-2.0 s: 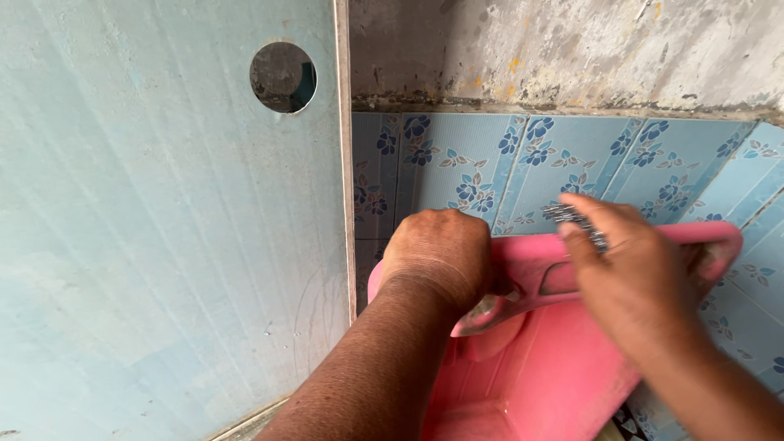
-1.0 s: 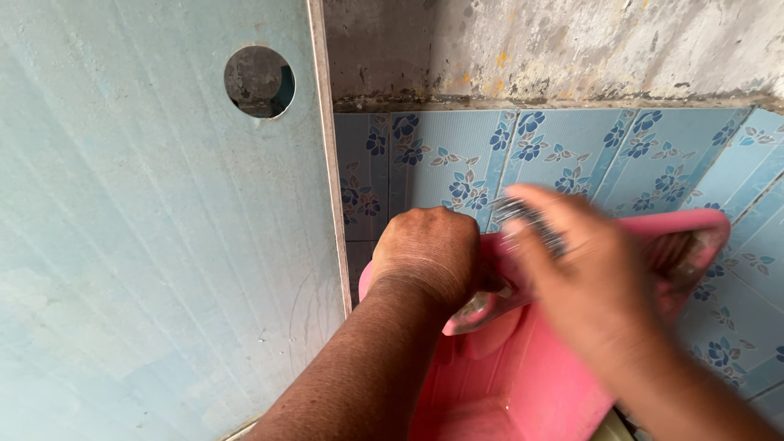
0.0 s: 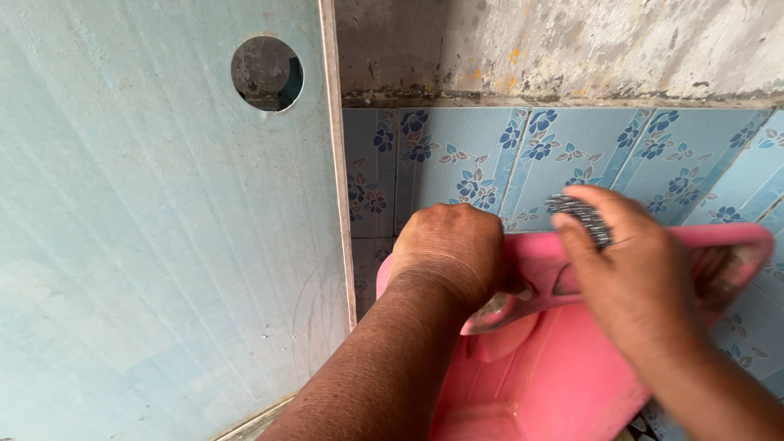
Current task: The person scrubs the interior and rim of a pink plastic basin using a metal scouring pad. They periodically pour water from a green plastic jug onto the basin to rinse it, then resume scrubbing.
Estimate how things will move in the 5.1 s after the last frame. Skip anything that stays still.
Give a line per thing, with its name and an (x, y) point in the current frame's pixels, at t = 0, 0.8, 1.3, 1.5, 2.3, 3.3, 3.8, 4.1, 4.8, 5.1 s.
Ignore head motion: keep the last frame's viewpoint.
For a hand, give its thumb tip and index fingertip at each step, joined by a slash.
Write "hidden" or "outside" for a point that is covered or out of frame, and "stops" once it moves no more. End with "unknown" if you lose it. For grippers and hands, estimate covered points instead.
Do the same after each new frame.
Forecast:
pink plastic basin: (551, 338) (531, 328) (528, 334) (518, 327) (534, 333) (539, 343) (540, 342) (537, 343) stops
metal scouring pad: (582, 218) (596, 223) (541, 225) (618, 214) (634, 208) (532, 217) (553, 226) (549, 228) (544, 210) (558, 220)
left hand: (527, 301)/(472, 267) (512, 292)/(456, 259) (496, 277)/(456, 259) (492, 290)/(440, 267) (499, 290)/(456, 263) (501, 287)/(468, 269) (492, 295)/(461, 271) (485, 278)/(458, 262) (466, 291)/(481, 277) (458, 300)/(472, 284)
right hand: (557, 223)/(576, 191) (577, 227)/(592, 192) (522, 228)/(533, 200) (595, 212)/(612, 195) (608, 204)/(623, 198) (507, 227)/(510, 200) (536, 227)/(542, 206) (529, 223)/(531, 212) (508, 214)/(520, 194) (533, 217)/(545, 216)

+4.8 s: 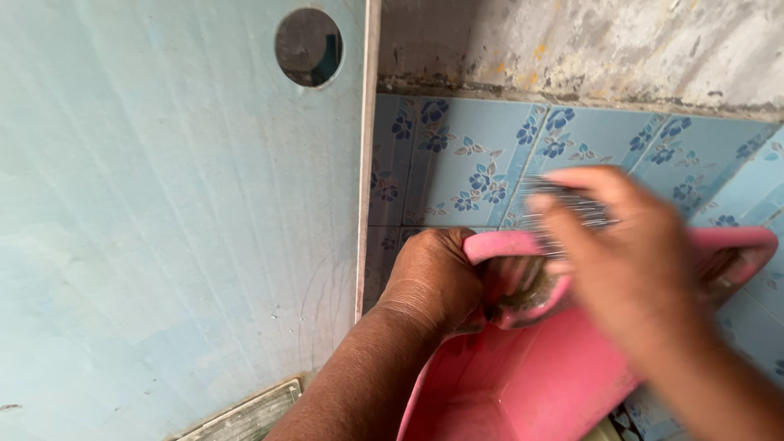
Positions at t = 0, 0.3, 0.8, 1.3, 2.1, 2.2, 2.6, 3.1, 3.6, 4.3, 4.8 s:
pink plastic basin: (551, 341) (550, 341) (539, 339) (530, 353) (536, 354) (533, 353) (543, 343) (552, 344) (537, 336) (552, 343) (554, 350)
metal scouring pad: (570, 211) (581, 222) (554, 224) (517, 229) (529, 244) (528, 248) (569, 252) (592, 232) (557, 258) (603, 236) (561, 241)
left hand: (486, 286)/(502, 273) (477, 294)/(492, 279) (472, 286)/(493, 269) (499, 278)/(499, 268) (508, 272)/(501, 286) (501, 274)/(500, 281) (502, 265)/(496, 258) (487, 275)/(493, 262) (489, 270)/(489, 255) (483, 282)/(494, 269) (511, 279)/(509, 276)
right hand: (534, 212)/(545, 194) (557, 217)/(567, 217) (530, 227)/(547, 197) (496, 237)/(502, 199) (504, 243)/(510, 226) (502, 249)/(512, 228) (540, 250)/(551, 229) (566, 230)/(577, 210) (536, 254)/(539, 233) (577, 237)/(597, 215) (537, 246)/(539, 229)

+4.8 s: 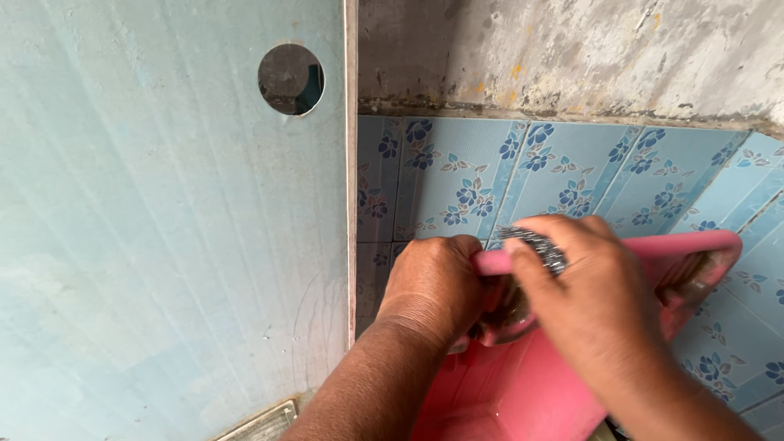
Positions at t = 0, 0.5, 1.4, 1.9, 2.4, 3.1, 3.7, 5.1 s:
pink plastic basin: (533, 355) (505, 364) (521, 351) (498, 359) (506, 344) (501, 357) (506, 349) (489, 351)
metal scouring pad: (535, 249) (490, 260) (543, 247) (480, 248) (524, 249) (494, 250) (518, 243) (478, 247)
left hand: (490, 288)/(487, 285) (465, 276)/(474, 273) (471, 287)/(469, 274) (470, 275)/(474, 285) (456, 284)/(451, 275) (466, 289)/(464, 287) (464, 277)/(455, 288) (447, 281)/(446, 280)
right hand: (513, 254)/(515, 238) (471, 260)/(483, 238) (516, 250)/(527, 233) (467, 247)/(465, 218) (503, 241)/(509, 222) (470, 249)/(478, 226) (486, 236)/(496, 219) (448, 253)/(463, 222)

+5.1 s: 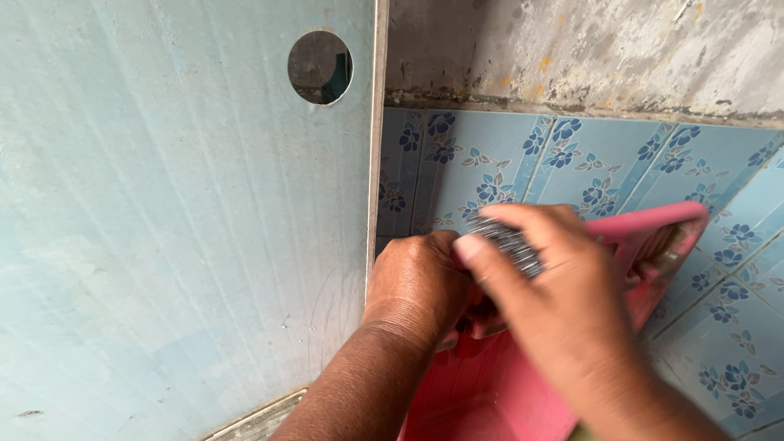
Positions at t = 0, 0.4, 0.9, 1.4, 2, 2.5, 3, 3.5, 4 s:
pink plastic basin: (512, 349) (525, 342) (527, 347) (555, 363) (524, 348) (489, 348) (504, 350) (544, 350) (542, 342)
metal scouring pad: (506, 245) (579, 236) (540, 246) (557, 266) (545, 269) (564, 284) (568, 279) (577, 251) (578, 240)
left hand: (472, 277)/(470, 276) (474, 276)/(466, 272) (481, 280)/(471, 282) (441, 288)/(449, 288) (419, 274)/(423, 274) (442, 296)/(446, 284) (511, 286)/(464, 270) (534, 266)/(478, 250) (539, 257)/(478, 233)
right hand: (475, 249)/(492, 219) (557, 229)/(570, 214) (511, 238)/(520, 226) (521, 267)/(521, 250) (517, 282)/(517, 261) (532, 286)/(534, 261) (535, 264)/(533, 251) (551, 241)/(549, 228) (553, 229)/(551, 218)

